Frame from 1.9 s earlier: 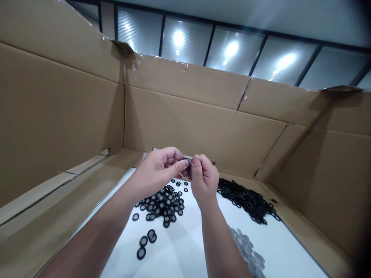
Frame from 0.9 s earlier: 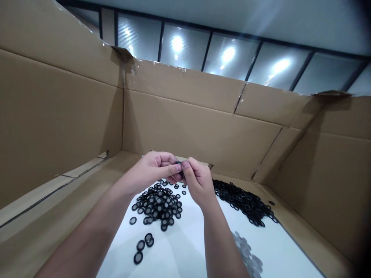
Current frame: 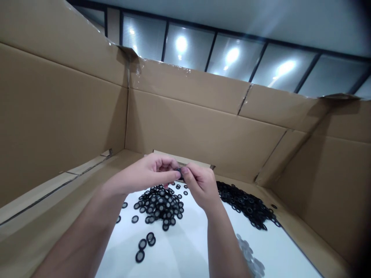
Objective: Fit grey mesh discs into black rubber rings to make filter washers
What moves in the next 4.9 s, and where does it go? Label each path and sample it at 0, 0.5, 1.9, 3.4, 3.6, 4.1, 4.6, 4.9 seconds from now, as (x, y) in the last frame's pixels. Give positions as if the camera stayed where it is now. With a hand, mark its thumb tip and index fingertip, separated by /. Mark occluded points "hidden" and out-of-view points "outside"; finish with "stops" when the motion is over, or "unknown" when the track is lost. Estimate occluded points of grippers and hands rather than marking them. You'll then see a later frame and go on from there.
black rubber ring with grey mesh: (180, 173) (183, 175) (184, 168) (189, 171) (193, 166) (190, 172) (190, 171) (190, 169)
left hand: (183, 175)/(180, 180) (186, 175)/(175, 180) (187, 164)/(188, 173) (193, 173)/(189, 176) (196, 167)/(196, 169) (192, 173)/(195, 176) (193, 170)/(193, 174) (191, 168)/(191, 172)
right hand: (184, 169)/(189, 185) (188, 167)/(190, 185) (189, 166)/(188, 178) (192, 163)/(192, 175) (200, 158)/(197, 172) (194, 166)/(197, 183) (201, 159)/(201, 178) (194, 164)/(194, 180)

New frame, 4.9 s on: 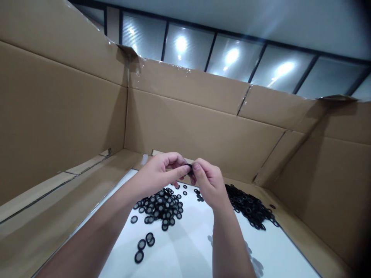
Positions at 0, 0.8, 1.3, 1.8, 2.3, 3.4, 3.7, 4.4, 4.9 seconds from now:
black rubber ring with grey mesh: (190, 169) (191, 169) (194, 166) (192, 166) (191, 161) (191, 163) (193, 168) (186, 167) (186, 167)
left hand: (191, 168)/(191, 172) (193, 170)/(187, 176) (194, 162)/(186, 175) (193, 159)/(185, 174) (189, 157)/(186, 169) (188, 162)/(183, 176) (191, 161)/(185, 175) (189, 165)/(183, 154) (189, 165)/(183, 154)
right hand: (194, 164)/(194, 180) (202, 161)/(200, 178) (197, 161)/(198, 179) (196, 160)/(193, 175) (196, 159)/(191, 174) (196, 161)/(192, 175) (198, 161)/(195, 177) (189, 173)/(183, 159) (185, 173)/(182, 163)

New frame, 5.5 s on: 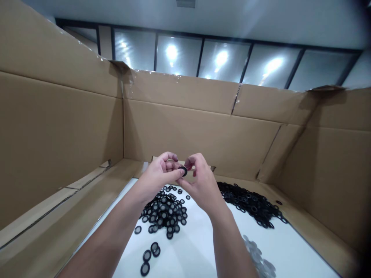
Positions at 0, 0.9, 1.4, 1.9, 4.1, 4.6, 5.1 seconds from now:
left hand: (187, 170)/(179, 161) (174, 172)/(173, 172) (175, 188)/(174, 190) unknown
right hand: (180, 176)/(183, 164) (179, 172)/(183, 158) (222, 161)/(222, 156) (229, 201)/(225, 199) unknown

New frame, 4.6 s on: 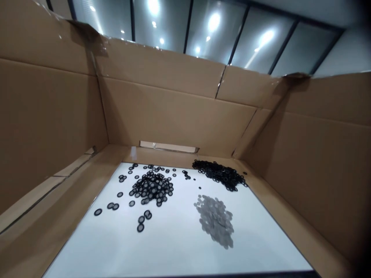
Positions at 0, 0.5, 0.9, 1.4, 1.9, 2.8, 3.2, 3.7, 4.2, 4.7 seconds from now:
black rubber ring: hidden (166, 253) (167, 250) (170, 243) (171, 207) (169, 184) (169, 182) (169, 183) stops

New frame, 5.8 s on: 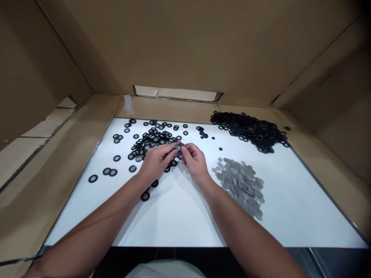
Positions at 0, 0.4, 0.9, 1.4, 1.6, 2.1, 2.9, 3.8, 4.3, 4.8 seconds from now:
black rubber ring: (179, 148) (179, 150) (179, 150) (180, 153) (179, 152) (175, 160) (181, 155) (177, 156) (177, 152) (177, 152)
grey mesh disc: (179, 148) (179, 149) (179, 150) (180, 153) (179, 152) (175, 160) (181, 155) (177, 156) (177, 152) (177, 152)
left hand: (177, 151)/(182, 143) (178, 152)/(180, 145) (180, 153)/(179, 151) (181, 153)/(173, 160) (179, 151)/(172, 158) (178, 164)/(172, 167) (182, 157)/(181, 160) (180, 161)/(174, 163) (179, 152)/(177, 156) (180, 153)/(176, 158)
right hand: (182, 147)/(182, 153) (181, 147)/(181, 153) (181, 150)/(184, 160) (182, 148)/(186, 161) (182, 147)/(185, 160) (176, 158)/(186, 167) (182, 150)/(186, 162) (178, 153)/(186, 164) (179, 151)/(181, 161) (179, 149)/(183, 161)

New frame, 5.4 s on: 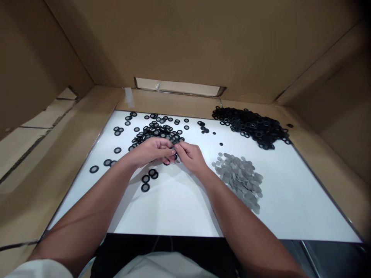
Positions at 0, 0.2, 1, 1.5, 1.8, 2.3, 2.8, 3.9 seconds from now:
left hand: (178, 151)/(176, 153) (179, 149)/(177, 153) (178, 146)/(176, 149) (179, 145)/(173, 151) (178, 149)/(169, 153) (178, 149)/(174, 152) (178, 149)/(170, 154) (175, 152)/(163, 153)

